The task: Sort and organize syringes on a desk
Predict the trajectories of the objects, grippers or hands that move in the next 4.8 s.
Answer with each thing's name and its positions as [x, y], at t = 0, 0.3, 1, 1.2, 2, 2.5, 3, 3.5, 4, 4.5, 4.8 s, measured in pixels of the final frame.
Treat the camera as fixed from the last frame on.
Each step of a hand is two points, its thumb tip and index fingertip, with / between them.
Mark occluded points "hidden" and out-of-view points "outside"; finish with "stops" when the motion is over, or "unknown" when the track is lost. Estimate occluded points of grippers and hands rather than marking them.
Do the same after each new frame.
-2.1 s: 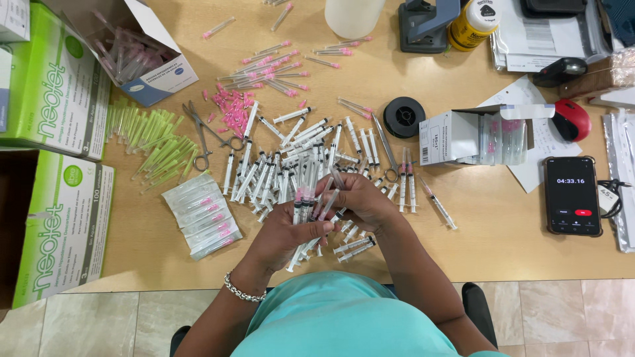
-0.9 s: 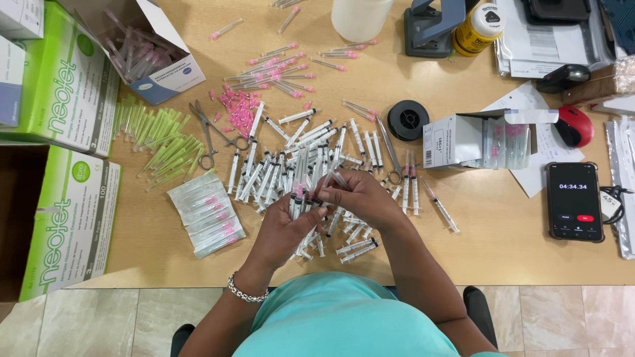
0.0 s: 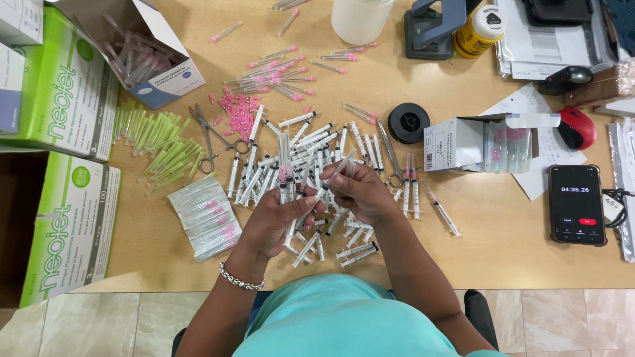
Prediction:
bunch of syringes with pink needles: [296, 198] [307, 196] [287, 194] [293, 201] [285, 192] [273, 187] [292, 207] [287, 194] [268, 187] [293, 212] [291, 201]
bunch of capped pink needles: [345, 170] [343, 167] [340, 164] [340, 179] [347, 158] [341, 163] [343, 186] [353, 160] [345, 168] [343, 180] [342, 172]
left hand: [316, 198]/[316, 195] [308, 200]/[306, 193] [311, 200]/[313, 197] [316, 212]/[314, 211] [308, 200]/[308, 195] [294, 188]/[291, 183] [310, 213]/[314, 223] [302, 198]/[298, 193] [289, 185]/[294, 177] [305, 211]/[327, 222] [310, 198]/[312, 222]
right hand: [330, 176]/[325, 176] [326, 167]/[326, 174] [327, 170]/[317, 170] [321, 193]/[313, 193] [334, 155]/[327, 169] [329, 168]/[319, 168] [321, 198]/[312, 202] [336, 155]/[325, 168] [327, 169]/[312, 167] [321, 190]/[300, 186] [317, 175]/[309, 182]

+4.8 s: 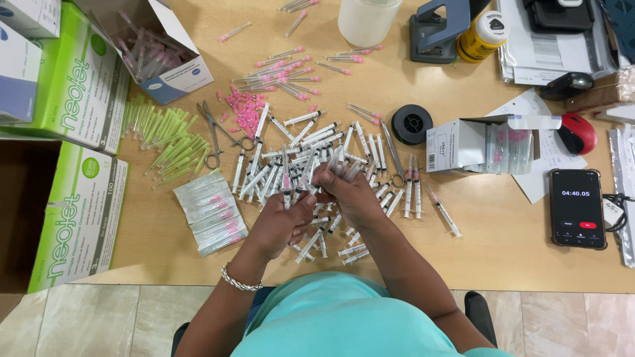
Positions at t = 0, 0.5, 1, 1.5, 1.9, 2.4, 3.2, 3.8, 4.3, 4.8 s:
bunch of syringes with pink needles: [296, 196] [295, 190] [305, 193] [298, 196] [300, 192] [297, 191] [305, 234] [288, 197] hidden hidden
bunch of capped pink needles: [346, 170] [358, 164] [348, 170] [359, 170] [359, 170] [375, 158] [335, 219] [363, 182] [353, 162] [170, 55]
left hand: [314, 194]/[316, 217] [305, 189]/[309, 197] [316, 194]/[319, 187] [311, 194]/[310, 201] [316, 194]/[319, 203] [301, 188]/[298, 176] [312, 243]/[316, 251] [296, 193]/[272, 174] [300, 193]/[271, 161] [288, 204]/[272, 176]
right hand: [321, 172]/[314, 179] [334, 160]/[323, 163] [324, 171]/[314, 171] [337, 169]/[327, 172] [336, 169]/[329, 174] [351, 152]/[342, 163] [314, 227]/[303, 228] [337, 180]/[328, 188] [330, 158]/[329, 174] [172, 72]/[203, 77]

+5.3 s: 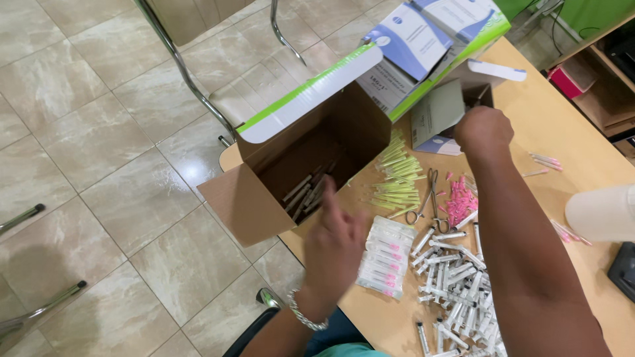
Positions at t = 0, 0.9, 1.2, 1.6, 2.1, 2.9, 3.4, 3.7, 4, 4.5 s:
open green and white Neojet box: [310, 154] [325, 201] [320, 205] [327, 204] [331, 197] [314, 174] [299, 164] stops
handful of syringes with pink needles: [310, 191] [310, 191] hidden hidden hidden [415, 235] [522, 324] [543, 356] [549, 342] [547, 354]
left hand: [367, 219]/[339, 189] [347, 249]/[343, 241] [341, 258]/[335, 262] [349, 246]/[347, 237] [352, 242]/[348, 236] [364, 252]/[349, 228] [492, 353]/[506, 294] [504, 354]/[504, 344] [515, 356]/[515, 356] outside
right hand: [468, 137]/[469, 133] [376, 232]/[348, 227] [340, 235]/[333, 222] [338, 214]/[332, 204] [344, 201]/[340, 193] [444, 250]/[430, 228] [517, 352]/[496, 316] outside/[539, 320] outside [551, 341]/[544, 324]

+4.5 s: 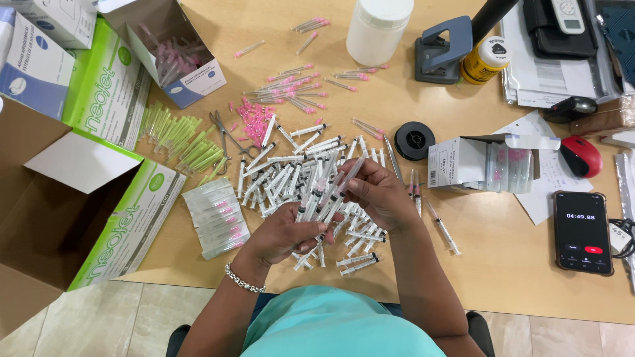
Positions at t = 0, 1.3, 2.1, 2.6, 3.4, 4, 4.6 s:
handful of syringes with pink needles: [322, 200] [311, 191] [309, 203] [306, 202] [308, 195] [299, 205] [302, 203]
handful of capped pink needles: hidden hidden hidden hidden [362, 169] [347, 187] [355, 190]
left hand: [327, 224]/[335, 220] [313, 210]/[312, 211] [314, 222]/[327, 223] [309, 213]/[324, 208] [311, 208]/[311, 215] [309, 206]/[322, 216] [320, 211]/[327, 212]
right hand: [347, 181]/[342, 170] [349, 170]/[358, 169] [345, 180]/[338, 178] [352, 194]/[349, 182] [350, 162]/[351, 167] [325, 192]/[318, 187] [334, 196]/[328, 198]

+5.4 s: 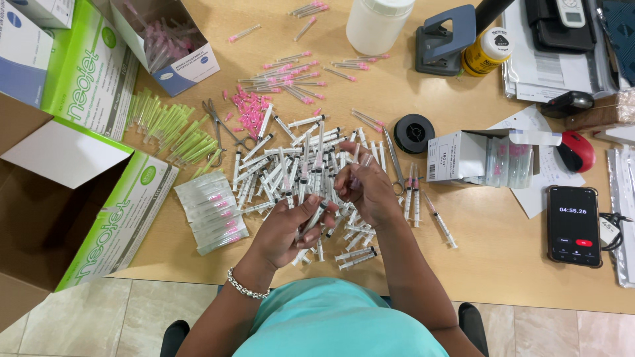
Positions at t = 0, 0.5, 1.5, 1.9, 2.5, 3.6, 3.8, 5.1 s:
handful of syringes with pink needles: [305, 193] [313, 204] [292, 182] [307, 210] [316, 193] [315, 222] [318, 224] hidden
handful of capped pink needles: [361, 167] [365, 174] [358, 167] [357, 180] [350, 172] [362, 187] [360, 190] [251, 89]
left hand: [318, 195]/[333, 208] [322, 208]/[334, 230] [304, 186]/[306, 196] [310, 196]/[329, 221] [313, 201]/[305, 201] [318, 202]/[329, 216] [324, 203]/[334, 220] [247, 220]/[241, 216]
right hand: [352, 164]/[345, 149] [349, 173]/[337, 182] [343, 162]/[335, 162] [336, 187]/[320, 180] [320, 168]/[316, 174] [336, 199]/[331, 198] [338, 198]/[330, 200] [240, 97]/[263, 116]

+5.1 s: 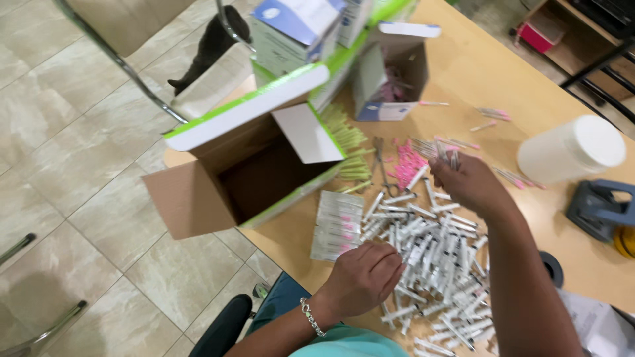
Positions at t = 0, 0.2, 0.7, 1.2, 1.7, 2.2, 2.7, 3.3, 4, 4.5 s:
open green and white Neojet box: [260, 164] [260, 164] [287, 183] [255, 166] [258, 157] stops
strip of packaged pink needles: [337, 226] [337, 226] [337, 226] [337, 226] [337, 226] [344, 232] [390, 269] [396, 274] [399, 277] [409, 282]
handful of capped pink needles: [447, 158] [428, 81] [402, 83] hidden hidden hidden hidden hidden hidden hidden
left hand: [405, 265]/[400, 258] [349, 249]/[345, 249] [289, 222]/[279, 215] [285, 222]/[274, 211] [336, 231]/[313, 195] [352, 246]/[339, 234] [386, 263]/[391, 267] [398, 264]/[396, 269] [392, 272]/[382, 281] [410, 269]/[396, 279]
right hand: [433, 159]/[439, 182] [413, 90]/[414, 105] [397, 64]/[401, 68] [417, 98]/[423, 82] [462, 285]/[458, 264] [440, 300]/[428, 287] [415, 273]/[413, 260] [412, 271]/[411, 271] [413, 278]/[410, 291] [418, 277]/[416, 293]

